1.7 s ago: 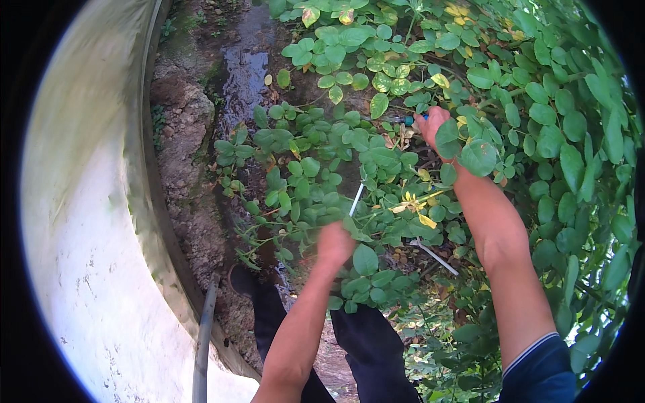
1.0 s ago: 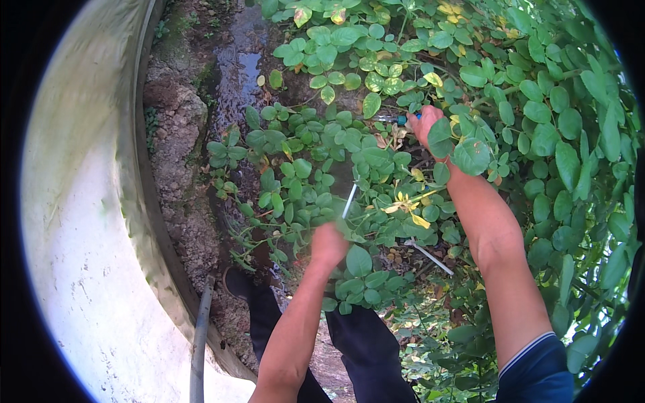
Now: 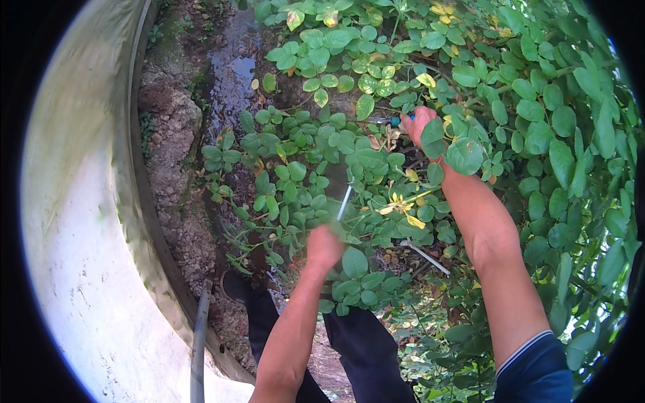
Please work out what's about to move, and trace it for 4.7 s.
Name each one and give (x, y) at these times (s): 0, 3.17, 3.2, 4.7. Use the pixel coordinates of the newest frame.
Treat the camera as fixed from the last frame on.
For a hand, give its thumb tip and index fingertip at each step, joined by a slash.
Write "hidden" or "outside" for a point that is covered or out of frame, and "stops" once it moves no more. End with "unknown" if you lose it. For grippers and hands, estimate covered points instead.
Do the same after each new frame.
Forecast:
blue irrigation valve: (399, 120) (401, 120) (401, 120) (413, 118)
right hand: (405, 117)/(418, 121) (405, 120)/(418, 116) (405, 121)/(418, 116) (417, 109)/(425, 114)

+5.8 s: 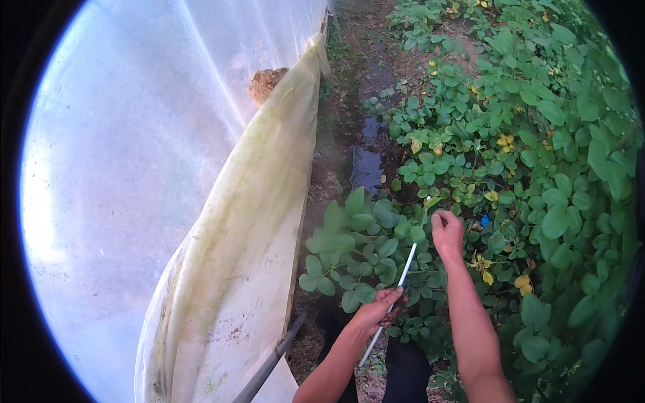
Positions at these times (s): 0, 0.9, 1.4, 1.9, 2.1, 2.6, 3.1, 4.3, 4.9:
thin white rod: (394, 297) (418, 194) (456, 186) (476, 172) (454, 161) (418, 74) (385, 18) (550, 7) outside
right hand: (436, 214)/(436, 214) (406, 264)/(389, 276) (443, 250)/(423, 262) (468, 211)/(448, 224) (441, 193)/(422, 207) (412, 97)/(395, 114) (379, 31)/(366, 48) (554, 10)/(555, 13) outside

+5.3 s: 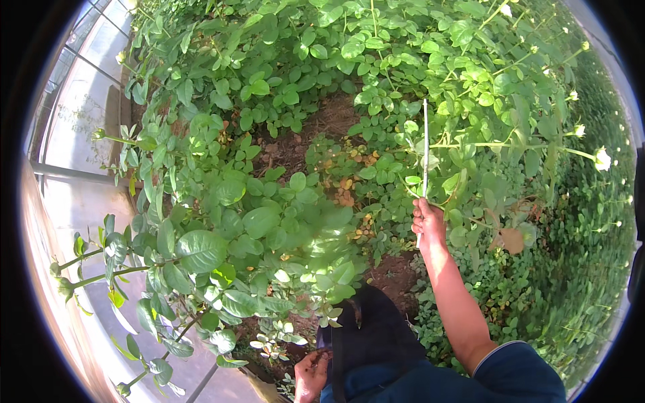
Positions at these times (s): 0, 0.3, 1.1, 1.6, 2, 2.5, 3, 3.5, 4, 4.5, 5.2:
thin white rod: (425, 173) (417, 169) (400, 267) (433, 261) (418, 248) (408, 180) (428, 157) (439, 167) (442, 173) (453, 168) (415, 113)
left hand: (328, 363)/(327, 353) (342, 348)/(342, 336) (350, 336)/(359, 324) (408, 323)/(402, 322) (400, 319)/(398, 313) (402, 278)/(401, 270) (379, 253)/(378, 245) (363, 247)/(365, 240) (368, 214)/(367, 204) (386, 151)/(380, 142) (416, 80)/(416, 83)
right hand: (422, 198)/(414, 203) (416, 201)/(409, 207) (414, 299)/(412, 301) (449, 286)/(449, 290) (432, 270)/(435, 275) (414, 200)/(410, 207) (431, 191)/(427, 198) (437, 208)/(432, 213) (451, 215)/(445, 223) (479, 203)/(478, 214) (436, 142)/(435, 155)

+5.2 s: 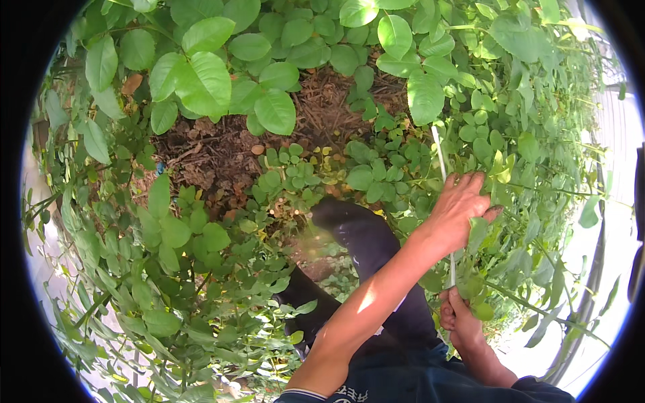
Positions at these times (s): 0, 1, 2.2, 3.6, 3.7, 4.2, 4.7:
thin white rod: (450, 217) (453, 244) (445, 225) (386, 143) (368, 183) (370, 173) (381, 140)
left hand: (494, 213)/(486, 203) (344, 154)/(341, 151) (336, 155)/(338, 147) (335, 165)/(330, 152) (334, 164)/(330, 151) stops
right hand: (453, 290)/(443, 300) (442, 321)/(437, 324) (432, 302)/(427, 299) (378, 223)/(364, 231) stops

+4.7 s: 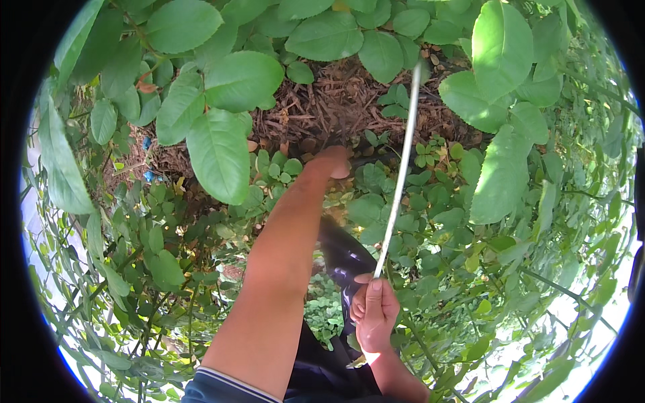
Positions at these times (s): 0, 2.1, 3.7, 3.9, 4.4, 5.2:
thin white rod: (403, 171) (405, 185) (372, 250) (378, 253) (397, 191) (413, 188)
left hand: (339, 168)/(342, 159) (341, 172)/(345, 160) (339, 171)/(347, 159) (347, 171)/(352, 158) (382, 116)/(383, 111) (371, 121)/(375, 109)
right hand: (369, 278)/(352, 284) (380, 281)/(362, 282) (369, 268)/(352, 272) (370, 268)/(354, 273) (377, 267)/(363, 271) (389, 261)/(373, 265)

